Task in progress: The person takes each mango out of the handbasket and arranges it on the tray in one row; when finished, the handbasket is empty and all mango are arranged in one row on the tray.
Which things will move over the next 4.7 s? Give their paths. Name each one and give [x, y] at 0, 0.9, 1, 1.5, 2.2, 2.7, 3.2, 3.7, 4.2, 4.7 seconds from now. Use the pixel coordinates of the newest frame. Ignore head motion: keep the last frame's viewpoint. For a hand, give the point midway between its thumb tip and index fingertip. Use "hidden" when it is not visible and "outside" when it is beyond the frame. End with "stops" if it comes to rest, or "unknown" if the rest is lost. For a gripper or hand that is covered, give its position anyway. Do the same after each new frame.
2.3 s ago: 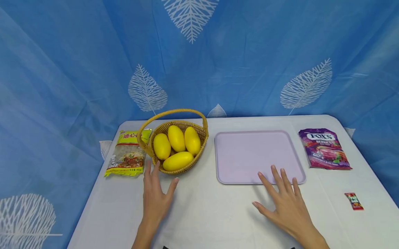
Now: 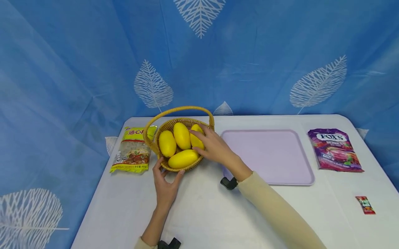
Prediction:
yellow mango: [197, 137] [196, 136] [196, 136] [196, 136] [195, 133] [199, 135] [217, 141] [233, 142] [233, 146] [232, 147]
right hand: [193, 139] [193, 142] [193, 142] [194, 141] [191, 137] [196, 140] [216, 147] [232, 146] stops

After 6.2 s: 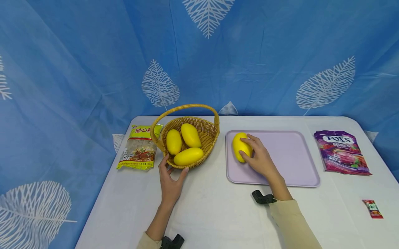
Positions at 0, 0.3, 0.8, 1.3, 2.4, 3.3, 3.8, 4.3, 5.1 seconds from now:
right hand: [243, 147] [244, 146] [228, 150] [206, 154] [189, 138] [187, 138] [188, 137] [188, 136] [192, 139]

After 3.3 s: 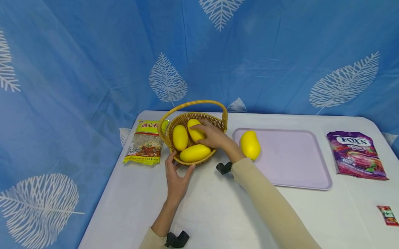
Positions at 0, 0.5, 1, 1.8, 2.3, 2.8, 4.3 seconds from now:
yellow mango: [196, 131] [197, 130] [198, 128] [202, 131] [215, 135] [245, 134] [272, 145]
right hand: [194, 135] [195, 134] [195, 133] [200, 136] [214, 142] [245, 143] [269, 147]

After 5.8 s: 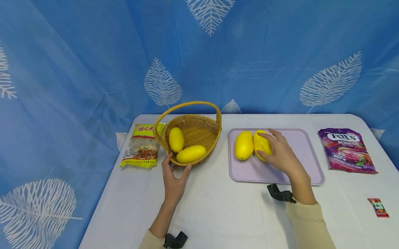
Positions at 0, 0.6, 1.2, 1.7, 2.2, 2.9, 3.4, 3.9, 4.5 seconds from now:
yellow mango: [191, 154] [191, 154] [191, 154] [189, 153] [189, 146] [189, 142] stops
right hand: [260, 144] [228, 152] [197, 152] [184, 154] [185, 148] stops

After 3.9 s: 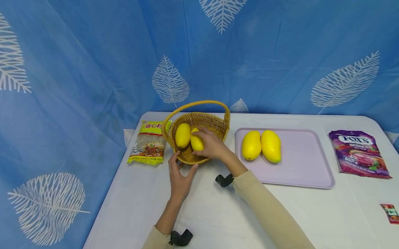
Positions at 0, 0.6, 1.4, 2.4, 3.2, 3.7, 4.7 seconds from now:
yellow mango: [198, 140] [198, 141] [217, 140] [268, 135] [296, 136] [295, 143] [292, 148]
right hand: [193, 144] [193, 144] [212, 146] [264, 141] [291, 139] [289, 145] [286, 150]

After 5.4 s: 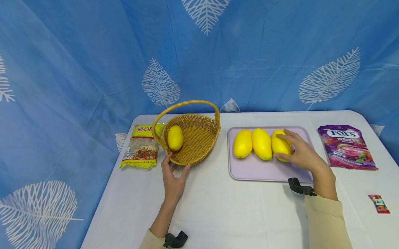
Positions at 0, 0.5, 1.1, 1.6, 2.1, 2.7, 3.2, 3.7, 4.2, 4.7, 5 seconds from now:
right hand: [278, 146] [279, 145] [279, 139] [259, 140] [219, 149] [192, 148] [179, 141] [172, 140] [172, 146] [173, 145] [176, 144]

